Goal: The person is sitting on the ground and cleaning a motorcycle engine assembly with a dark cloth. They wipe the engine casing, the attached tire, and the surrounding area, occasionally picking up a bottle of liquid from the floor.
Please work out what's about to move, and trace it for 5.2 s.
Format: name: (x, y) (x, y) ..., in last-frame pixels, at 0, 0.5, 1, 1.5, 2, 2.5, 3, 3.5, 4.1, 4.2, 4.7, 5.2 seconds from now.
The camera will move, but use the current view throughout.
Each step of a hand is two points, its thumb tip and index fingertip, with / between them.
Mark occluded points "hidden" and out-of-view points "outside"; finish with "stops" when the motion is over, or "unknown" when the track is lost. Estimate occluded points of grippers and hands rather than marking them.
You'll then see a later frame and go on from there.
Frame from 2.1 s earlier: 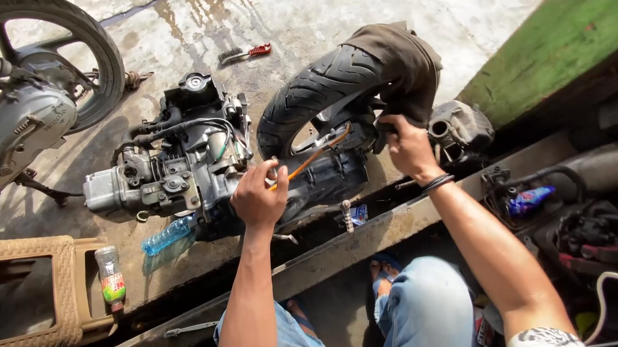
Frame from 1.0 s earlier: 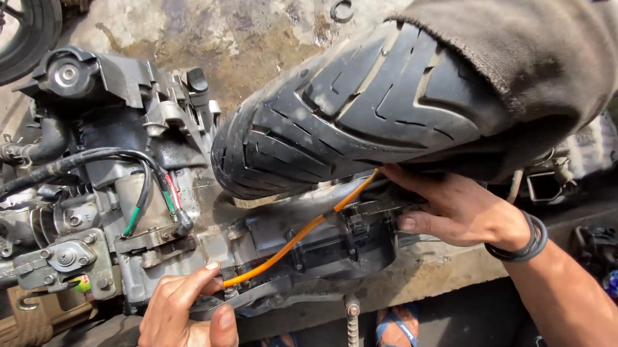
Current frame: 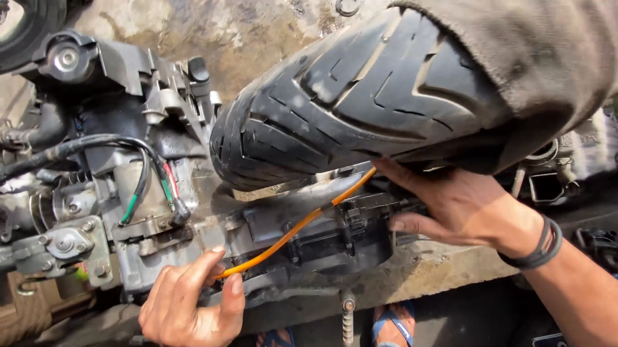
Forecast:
dark brown cloth: (541, 72) (525, 69) (503, 66) (499, 78) (480, 80) (427, 38) (489, 100) (517, 89) (568, 53) (585, 57) (560, 75) (489, 43)
left hand: (235, 268)/(219, 250) (248, 278)/(230, 257) (246, 265)/(228, 247) (256, 268)/(238, 249) (254, 272)/(235, 249) (256, 278)/(237, 255) (266, 280)/(242, 252) (265, 303)/(241, 259) (291, 281)/(272, 258) (294, 281)/(273, 255) (296, 255)/(266, 220) (313, 250)/(287, 205)
right hand: (396, 222)/(381, 160) (378, 176)/(370, 154) (366, 198)/(332, 179) (327, 196)/(325, 169) (349, 178)/(318, 159) (324, 214)/(319, 198) (306, 237)/(310, 196) (307, 225)/(318, 183) (553, 182)/(541, 169) (554, 184)/(538, 175) (419, 234)/(415, 204) (405, 210)/(413, 173)

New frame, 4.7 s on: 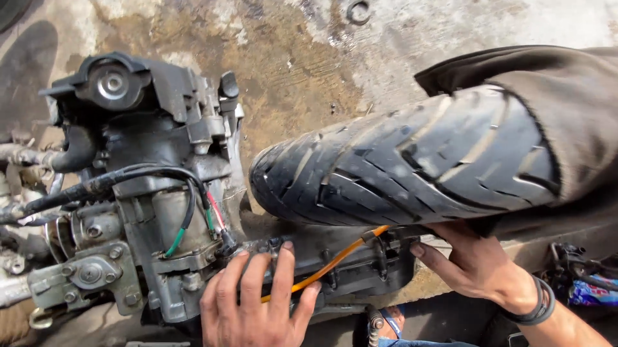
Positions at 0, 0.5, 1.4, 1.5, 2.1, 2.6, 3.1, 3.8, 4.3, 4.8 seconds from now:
dark brown cloth: (575, 125) (517, 83) (582, 129) (588, 131) (585, 136) (616, 156) outside outside outside outside
left hand: (315, 281)/(288, 249) (330, 274)/(305, 229) (335, 271)/(313, 227) (335, 269)/(315, 225) (352, 285)/(315, 222) (351, 312)/(304, 249) outside outside outside/(338, 345) outside/(332, 333)
right hand: (424, 254)/(421, 224) (413, 231)/(424, 196) (425, 243)/(409, 228) (420, 250)/(411, 229) (428, 246)/(410, 221) (464, 268)/(456, 249) (453, 313)/(459, 265) (491, 276)/(507, 227) (489, 311)/(488, 250) (486, 309)/(475, 258)

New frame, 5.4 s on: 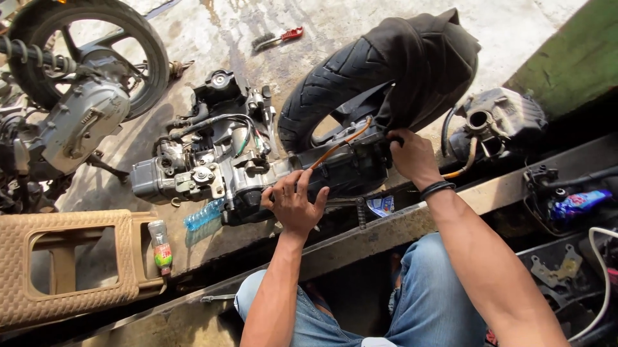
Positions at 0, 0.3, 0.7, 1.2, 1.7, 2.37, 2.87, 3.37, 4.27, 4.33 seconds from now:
dark brown cloth: (425, 66) (422, 66) (420, 62) (418, 65) (420, 61) (418, 64) (409, 63) (412, 58) (400, 60) (399, 61)
right hand: (394, 145)/(389, 138) (419, 149)/(419, 141) (389, 152)/(388, 139) (382, 157)/(384, 138) (415, 124)/(416, 113) (389, 159)/(393, 143) (387, 160)/(391, 149) (392, 152)/(396, 143) (396, 151)/(388, 155) (393, 149)/(383, 156)

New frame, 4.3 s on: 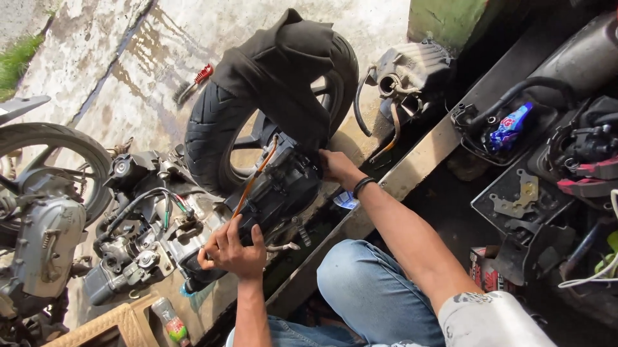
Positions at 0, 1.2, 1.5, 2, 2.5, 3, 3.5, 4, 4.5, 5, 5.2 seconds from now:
dark brown cloth: (280, 72) (277, 81) (281, 82) (289, 83) (281, 103) (289, 92) (273, 109) (271, 115) (265, 115) (258, 124) (253, 128)
left hand: (259, 222)/(241, 213) (256, 214)/(239, 206) (257, 212)/(238, 205) (266, 235)/(235, 202) (315, 261)/(304, 241) (318, 284)/(305, 254) (316, 281)/(305, 250) (311, 285)/(301, 254) (315, 285)/(305, 254) (319, 281)/(308, 253) (321, 282)/(309, 255)
right hand: (315, 150)/(312, 159) (298, 178)/(308, 178) (295, 176)/(308, 168) (294, 187)/(311, 173) (298, 189)/(323, 170) (298, 171)/(308, 162) (281, 201)/(300, 194) (274, 210)/(304, 205) (264, 206)/(289, 203) (257, 213)/(281, 207) (253, 219)/(275, 215)

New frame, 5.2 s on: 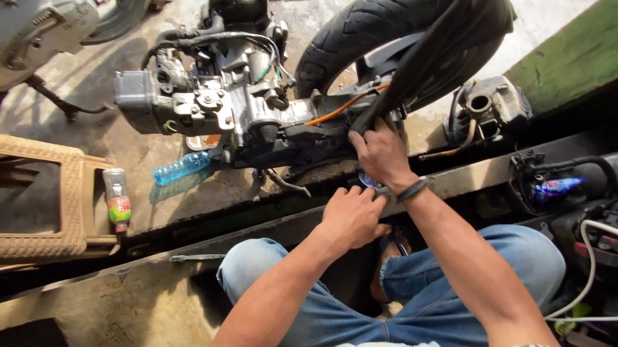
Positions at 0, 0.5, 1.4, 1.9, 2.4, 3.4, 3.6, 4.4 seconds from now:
dark brown cloth: (444, 50) (442, 51) (480, 49) (442, 51) (447, 53) (447, 53) (450, 54) (442, 52)
left hand: (385, 233)/(379, 204) (382, 231)/(379, 202) (378, 216)/(373, 186) (386, 223)/(380, 194) (385, 228)/(383, 194) (389, 228)/(386, 195) stops
right hand: (353, 138)/(370, 149) (347, 133)/(368, 146) (476, 114)/(485, 119) (363, 144)/(367, 123) (377, 146)/(390, 130) (375, 152)/(392, 126) (365, 149)/(383, 124) (380, 141)/(398, 139)

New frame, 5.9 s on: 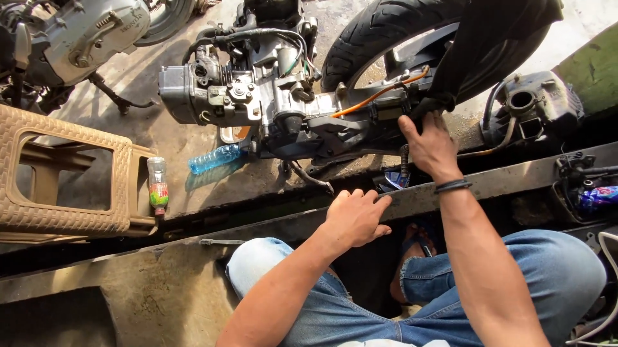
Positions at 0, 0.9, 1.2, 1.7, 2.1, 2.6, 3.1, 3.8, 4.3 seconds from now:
motorcycle engine assembly with attached tire: (323, 99) (323, 99) (323, 99) (327, 94) (324, 94) (334, 96) (346, 68) (343, 75) (345, 77)
left hand: (385, 229)/(384, 199) (260, 107)/(249, 96) (172, 86)/(149, 76) (172, 87)/(169, 69) (173, 84)/(171, 67) (183, 90)/(181, 74) (215, 100)/(202, 87) (215, 112)/(201, 109) (219, 114)/(215, 110)
right hand: (400, 117)/(424, 119) (399, 155)/(431, 139) (398, 155)/(423, 139) (397, 151)/(415, 121) (435, 137)/(438, 123) (437, 126)/(426, 122) (454, 48)/(439, 44) (410, 111)/(424, 112) (336, 132)/(350, 137)

